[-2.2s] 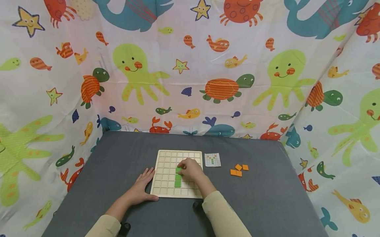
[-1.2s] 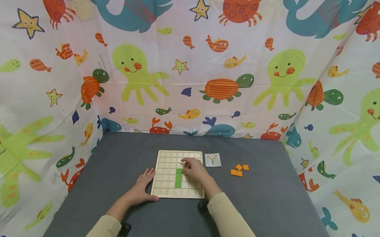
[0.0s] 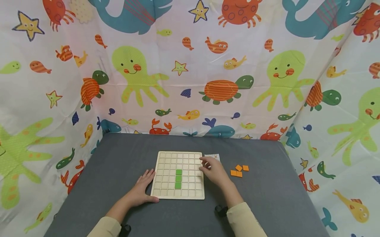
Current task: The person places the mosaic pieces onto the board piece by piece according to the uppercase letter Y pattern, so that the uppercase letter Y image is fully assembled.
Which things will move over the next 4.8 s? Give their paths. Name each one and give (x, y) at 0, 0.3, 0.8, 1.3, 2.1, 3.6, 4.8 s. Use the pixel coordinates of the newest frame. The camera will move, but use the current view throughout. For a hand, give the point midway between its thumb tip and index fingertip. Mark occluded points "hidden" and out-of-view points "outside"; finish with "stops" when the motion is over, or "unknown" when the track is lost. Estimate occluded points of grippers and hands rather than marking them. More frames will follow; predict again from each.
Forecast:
right hand: (201, 163) (205, 162) (212, 161) (219, 162) (230, 163) (246, 167) (244, 164)

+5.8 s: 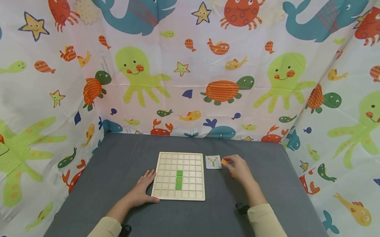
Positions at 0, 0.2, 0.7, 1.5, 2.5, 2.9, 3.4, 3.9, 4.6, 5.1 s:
orange square mosaic tile: (224, 162) (221, 162) (213, 162) (201, 160) (186, 160) (178, 160) (171, 160) (170, 159) stops
right hand: (225, 161) (222, 162) (214, 161) (202, 159) (186, 159) (179, 159) (173, 159) stops

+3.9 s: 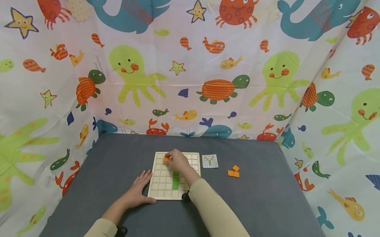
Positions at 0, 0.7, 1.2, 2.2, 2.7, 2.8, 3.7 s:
right hand: (167, 158) (167, 160) (167, 159) (176, 155) (185, 156) (186, 157) (203, 158)

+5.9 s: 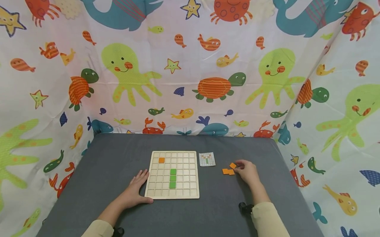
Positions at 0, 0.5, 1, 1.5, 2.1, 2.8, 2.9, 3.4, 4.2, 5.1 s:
orange square mosaic tile: (233, 166) (233, 165) (226, 160) (210, 157) (194, 157) (178, 161) (177, 161) (168, 163) (167, 165) (167, 166)
right hand: (235, 165) (234, 165) (227, 160) (211, 157) (194, 157) (180, 160) (179, 160) (170, 163) (169, 165) (181, 159)

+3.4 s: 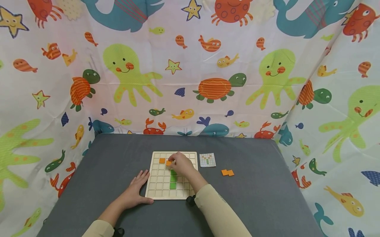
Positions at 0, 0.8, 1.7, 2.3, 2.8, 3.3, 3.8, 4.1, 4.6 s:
right hand: (171, 163) (169, 166) (182, 159) (193, 157) (206, 158) (217, 160) (225, 162) (230, 165) (232, 171)

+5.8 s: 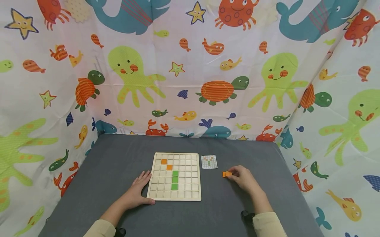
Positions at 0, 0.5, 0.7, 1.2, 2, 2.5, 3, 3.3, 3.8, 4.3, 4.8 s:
orange square mosaic tile: (229, 174) (224, 169) (221, 168) (211, 165) (195, 164) (187, 164) (183, 167) stops
right hand: (229, 174) (224, 169) (222, 168) (212, 165) (195, 163) (188, 164) (184, 166) (183, 167) (184, 168) (185, 166) (194, 163)

